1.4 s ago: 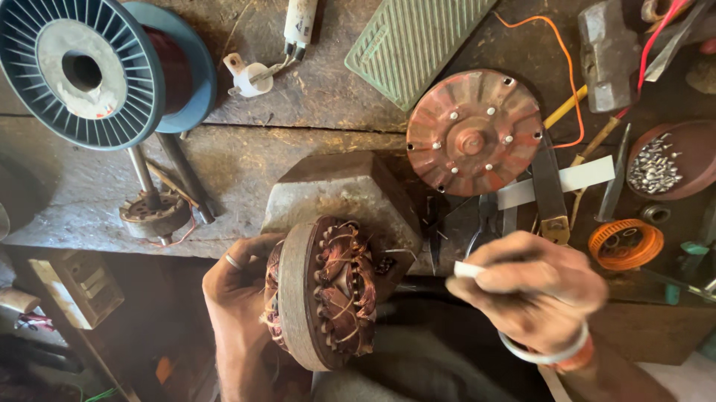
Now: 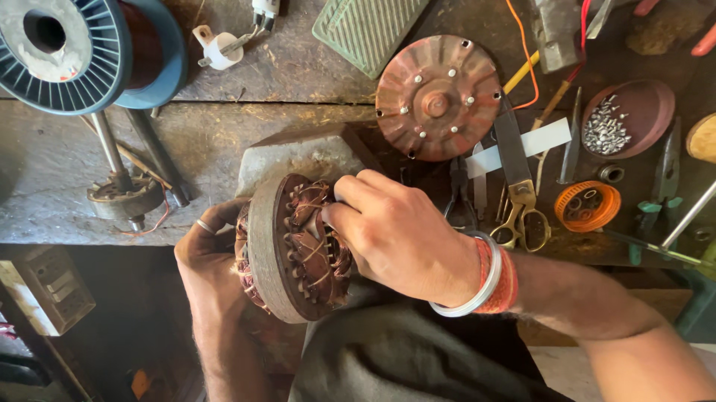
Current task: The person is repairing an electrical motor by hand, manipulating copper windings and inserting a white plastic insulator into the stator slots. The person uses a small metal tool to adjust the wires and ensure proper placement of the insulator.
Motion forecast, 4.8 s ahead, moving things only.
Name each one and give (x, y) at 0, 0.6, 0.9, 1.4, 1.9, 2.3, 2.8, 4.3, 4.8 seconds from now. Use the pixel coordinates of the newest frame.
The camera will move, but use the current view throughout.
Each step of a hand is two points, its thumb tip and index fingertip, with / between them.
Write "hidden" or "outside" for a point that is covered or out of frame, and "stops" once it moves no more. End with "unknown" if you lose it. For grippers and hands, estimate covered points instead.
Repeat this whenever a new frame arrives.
motor stator with copper windings: (294, 248) (293, 247) (291, 246) (291, 248) (291, 251) (292, 252) (291, 248) (299, 232) (299, 233)
left hand: (262, 222)/(254, 207) (260, 221)/(251, 205) (263, 225)/(253, 207) (267, 232)/(255, 217) (265, 231)/(256, 216) (263, 227)/(259, 223) (266, 231)/(258, 222) (273, 214)/(275, 217) (283, 234)/(277, 217)
right hand: (340, 234)/(342, 222) (349, 238)/(333, 222) (337, 234)/(327, 224) (349, 232)/(348, 222) (348, 234)/(340, 212) (342, 236)/(346, 228) (354, 215)/(340, 206) (346, 221)/(339, 209) (349, 220)/(345, 207)

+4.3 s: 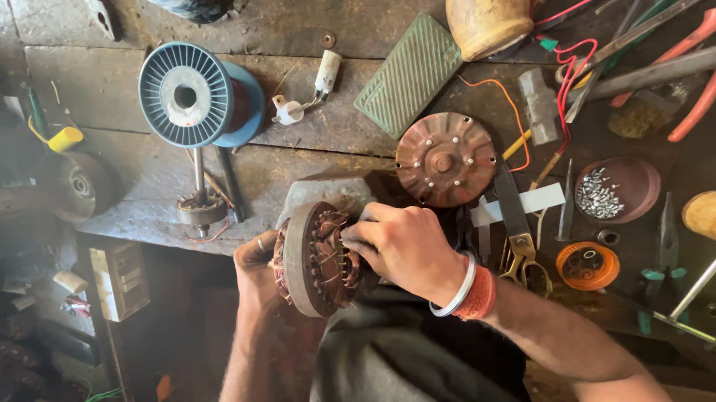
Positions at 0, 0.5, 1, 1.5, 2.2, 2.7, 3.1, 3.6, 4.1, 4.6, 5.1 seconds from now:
motor stator with copper windings: (317, 258) (316, 259) (314, 260) (313, 264) (314, 263) (311, 260) (315, 260) (317, 258) (330, 252) (372, 252) (389, 251)
left hand: (298, 240)/(299, 243) (304, 258)/(301, 243) (291, 240)/(294, 239) (288, 244)/(294, 247) (299, 251)/(297, 244) (294, 246)/(294, 245) (293, 246)/(294, 237) (299, 258)/(293, 236) (305, 247)/(305, 236) (294, 253)/(288, 244) (363, 312)/(350, 279)
right hand: (352, 250)/(348, 240) (354, 249)/(352, 238) (351, 242)/(353, 233) (354, 243)/(355, 232) (353, 241)/(352, 232) (348, 238)/(352, 231) (359, 243)/(359, 228) (373, 249)/(370, 228) (355, 241)/(341, 195) (389, 267)/(360, 194) (409, 221)/(404, 160)

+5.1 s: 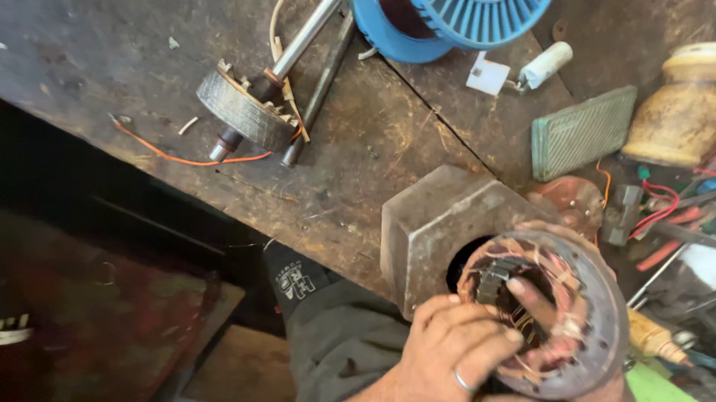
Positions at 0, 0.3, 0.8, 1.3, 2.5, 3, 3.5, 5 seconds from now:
motor stator with copper windings: (543, 313) (571, 325) (555, 325) (545, 336) outside outside outside outside
left hand: (518, 380)/(514, 337) (521, 370)/(539, 362) (504, 370)/(515, 357) outside/(521, 375) unknown
right hand: (531, 277)/(551, 216) (557, 293)/(583, 235) (572, 315)/(602, 261) (537, 315)/(571, 258) unknown

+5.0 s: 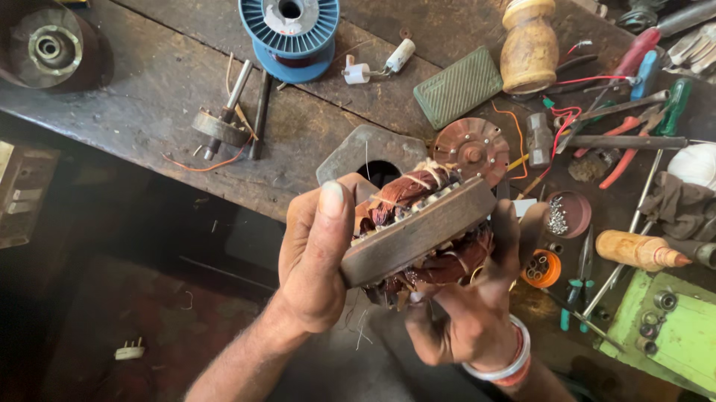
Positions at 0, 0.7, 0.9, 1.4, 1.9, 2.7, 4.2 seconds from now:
motor stator with copper windings: (420, 234) (422, 247) (414, 254) (458, 322) (483, 321) (489, 316) (390, 197)
left hand: (329, 195)/(371, 239) (335, 204)/(362, 255) (329, 219)/(363, 256) (436, 372)/(427, 360) (417, 375)/(431, 360) (434, 358)/(440, 352) (309, 186)/(358, 196)
right hand: (415, 303)/(419, 275) (401, 269)/(421, 233) (405, 263)/(422, 229) (462, 326)/(478, 277) (450, 310)/(450, 262) (448, 310)/(465, 256) (420, 252)/(424, 244)

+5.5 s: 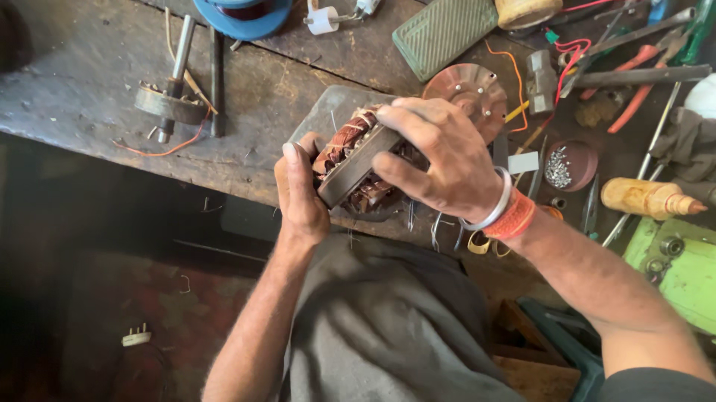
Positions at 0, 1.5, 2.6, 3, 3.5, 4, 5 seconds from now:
left hand: (286, 146)/(332, 168) (336, 156)/(321, 159) (352, 157)/(340, 149) (349, 160)/(333, 152) (353, 156)/(336, 152) (350, 153)/(327, 157) (346, 152)/(336, 142)
right hand: (385, 156)/(371, 160) (398, 203)/(412, 162) (406, 186)/(435, 117) (390, 190)/(425, 125) (377, 195)/(427, 120) (435, 202)/(466, 153) (424, 227)/(427, 219)

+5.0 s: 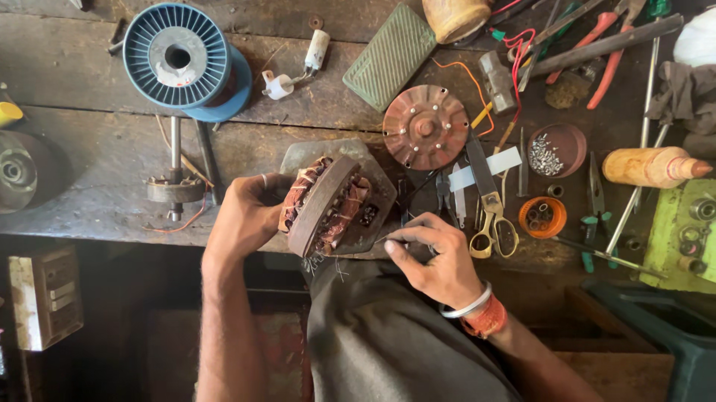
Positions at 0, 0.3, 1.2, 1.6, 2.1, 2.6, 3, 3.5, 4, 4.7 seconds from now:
left hand: (307, 197)/(303, 188) (308, 200)/(306, 194) (315, 206)/(310, 189) (318, 203)/(313, 190) (313, 198)/(309, 189) (305, 195)/(300, 179) (300, 192)/(294, 178) (301, 188)/(287, 177) (264, 179)/(255, 174) (232, 219)/(279, 196)
right hand: (390, 248)/(394, 240) (378, 247)/(386, 223) (366, 236)/(371, 226) (367, 225)/(374, 217) (374, 226)/(380, 217) (380, 223)/(387, 216) (381, 228)/(386, 219) (401, 230)/(404, 221) (417, 231)/(418, 220) (396, 245)/(400, 236)

